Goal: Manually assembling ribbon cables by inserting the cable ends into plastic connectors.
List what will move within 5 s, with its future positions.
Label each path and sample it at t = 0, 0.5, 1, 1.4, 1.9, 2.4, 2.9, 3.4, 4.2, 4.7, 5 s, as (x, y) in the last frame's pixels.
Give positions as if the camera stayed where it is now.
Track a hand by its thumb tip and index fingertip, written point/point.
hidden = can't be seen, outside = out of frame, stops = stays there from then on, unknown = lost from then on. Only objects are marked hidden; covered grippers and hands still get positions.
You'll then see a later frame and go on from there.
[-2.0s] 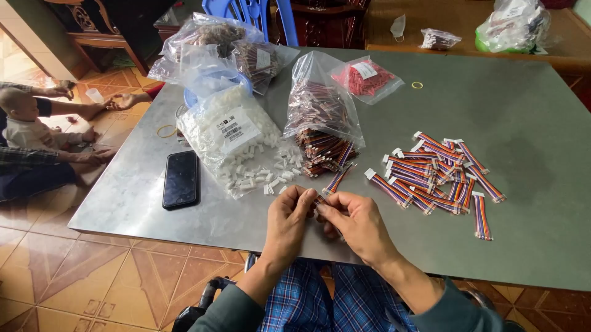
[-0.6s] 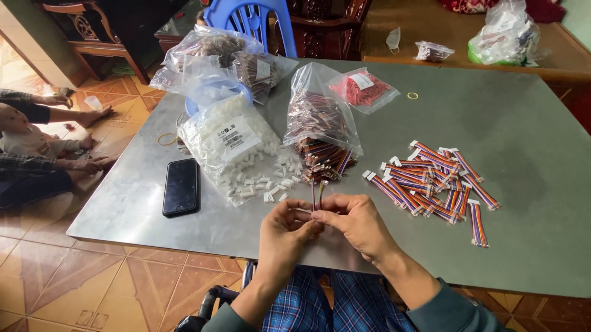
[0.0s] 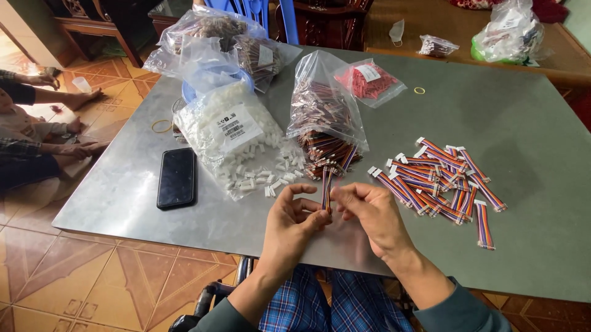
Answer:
striped ribbon cable: (327, 191) (329, 189) (332, 195) (339, 204) (330, 225) (329, 229) (334, 238) (333, 226) (330, 214) (332, 217) (348, 208)
left hand: (328, 211)/(316, 192) (330, 213)/(314, 191) (333, 222)/(320, 193) (340, 228)/(330, 200) (334, 212)/(327, 210) (332, 211)/(326, 213) (336, 212)/(331, 213) (323, 201)/(316, 209) (322, 200)/(315, 212) (324, 202)/(317, 218) (293, 206)/(278, 193)
right hand: (333, 192)/(332, 200) (323, 210)/(319, 205) (322, 212)/(325, 212) (330, 199)/(335, 200) (316, 217)/(323, 224) (314, 223)/(321, 229) (312, 227)/(322, 232) (312, 213)/(315, 219) (322, 213)/(322, 217) (323, 213)/(322, 223) (337, 200)/(338, 207)

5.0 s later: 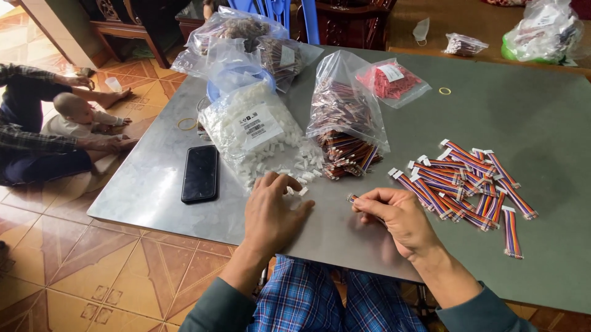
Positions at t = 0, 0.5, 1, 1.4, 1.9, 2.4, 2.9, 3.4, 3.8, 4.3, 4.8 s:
white plastic connector: hidden hidden (337, 195) (341, 198) (344, 202) (349, 208) (350, 208) (345, 208) stops
left hand: (311, 205)/(297, 191) (319, 186)/(317, 182) (332, 194)/(338, 186) (337, 196)/(341, 190) (340, 199)/(344, 193) (344, 208)/(348, 199) stops
right hand: (355, 201)/(356, 208) (352, 202)/(354, 207) (349, 203)/(353, 213) (348, 204)/(352, 213) (353, 204)/(355, 214) (355, 212)/(360, 218) (358, 213)/(362, 218) (355, 211)/(355, 216) (354, 209)/(359, 220) (351, 214)/(357, 220) (349, 214)/(353, 213)

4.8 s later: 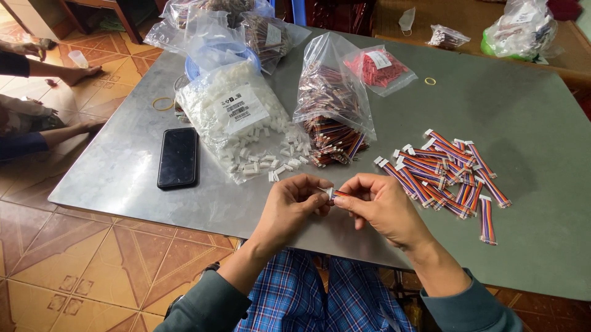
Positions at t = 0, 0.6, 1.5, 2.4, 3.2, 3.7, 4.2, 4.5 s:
striped ribbon cable: (344, 196) (342, 197) (343, 197) (338, 198) (336, 198) (341, 209) (336, 202) (339, 211)
left hand: (326, 198)/(331, 187) (329, 200)/(333, 189) (326, 196)/(332, 186) (322, 196)/(328, 185) (327, 183)/(329, 193) stops
right hand: (335, 201)/(338, 200) (339, 198)/(340, 197) (339, 193)/(339, 199) (331, 200)/(333, 205) (329, 191)/(324, 199) (332, 185)/(327, 200) (324, 196)/(322, 203) (323, 195)/(323, 204)

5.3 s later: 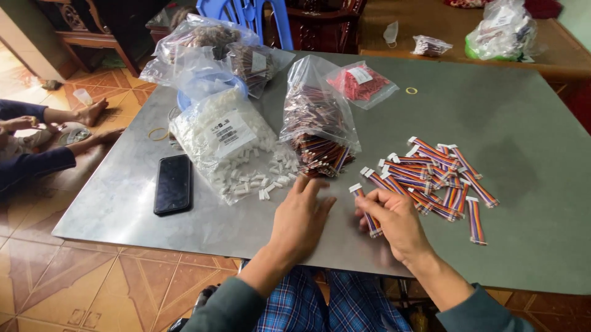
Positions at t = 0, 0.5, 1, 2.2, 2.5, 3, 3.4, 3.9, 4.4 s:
striped ribbon cable: (368, 214) (371, 214) (374, 207) (395, 201) stops
white plastic connector: (356, 188) (361, 188) (360, 187) (373, 187) stops
striped ribbon cable: hidden hidden (315, 198) (330, 216) (323, 235) (330, 239) (321, 218) (339, 205) (338, 207)
left hand: (333, 199)/(326, 187) (329, 171)/(330, 165) (310, 213)/(308, 201) (323, 225)/(323, 202) (322, 213)/(318, 212) (326, 215)/(321, 216) (312, 206)/(308, 215) (284, 203)/(268, 187) (288, 195)/(284, 190)
right hand: (356, 198)/(359, 209) (356, 201)/(357, 208) (364, 198)/(360, 201) (324, 207)/(325, 213) (301, 227)/(307, 233) (315, 231)/(319, 236) (314, 217)/(310, 221) (332, 200)/(332, 208) (327, 205)/(330, 213)

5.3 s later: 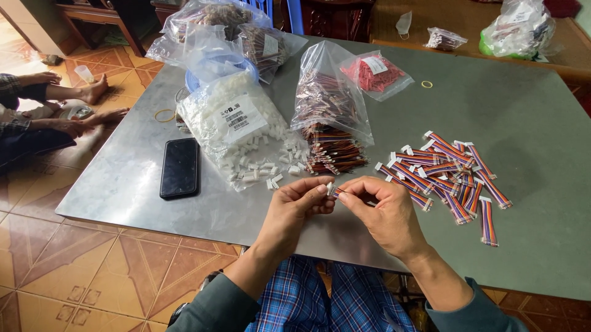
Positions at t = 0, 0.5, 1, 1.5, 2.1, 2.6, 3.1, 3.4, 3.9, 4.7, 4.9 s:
striped ribbon cable: (347, 195) (349, 196) (352, 200) (351, 201) (350, 200) (347, 200) (347, 200) (347, 201) (348, 202) (336, 203) (336, 203)
white plastic connector: (330, 188) (332, 192) (336, 197) (336, 198) (337, 199) (333, 198) (333, 198) (334, 200) (332, 197) hidden hidden
left hand: (325, 186)/(331, 181) (328, 188)/(334, 181) (333, 194)/(337, 185) (330, 204)/(335, 191) (332, 203)/(336, 190) (332, 203)/(337, 190) (331, 203)/(336, 190) (331, 203)/(338, 192) (329, 202)/(335, 189) (332, 189)/(335, 201) (331, 191)/(336, 203)
right hand: (339, 195)/(342, 203) (342, 197)/(343, 204) (347, 201)/(350, 211) (343, 204)/(348, 213) (346, 201)/(348, 210) (341, 205)/(342, 208) (343, 201)/(342, 201) (340, 201)/(340, 204) (339, 206)/(340, 209) (332, 198)/(328, 207) (331, 197)/(326, 206)

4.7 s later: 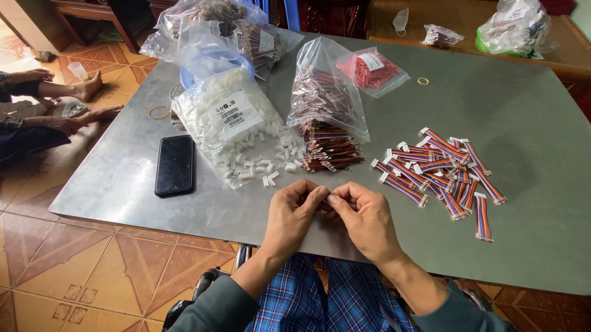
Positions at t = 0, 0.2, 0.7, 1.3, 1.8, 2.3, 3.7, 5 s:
striped ribbon cable: (332, 200) (332, 200) (336, 200) (337, 199) (343, 215) (364, 207) (401, 179) hidden
white plastic connector: hidden hidden hidden hidden (327, 193) (352, 183) (383, 167) hidden
striped ribbon cable: hidden hidden hidden hidden hidden hidden (316, 179) (335, 187)
left hand: (328, 186)/(331, 197) (327, 188)/(332, 199) (324, 184)/(326, 199) (324, 184)/(326, 198) (321, 182)/(323, 200) (314, 157)/(320, 156) (318, 202)/(313, 190) (330, 205)/(332, 210)
right hand: (328, 195)/(325, 204) (327, 194)/(322, 203) (324, 199)/(326, 205) (320, 199)/(321, 204) (326, 200)/(325, 208) (349, 193)/(347, 199) (385, 177)/(385, 180) (326, 203)/(321, 202)

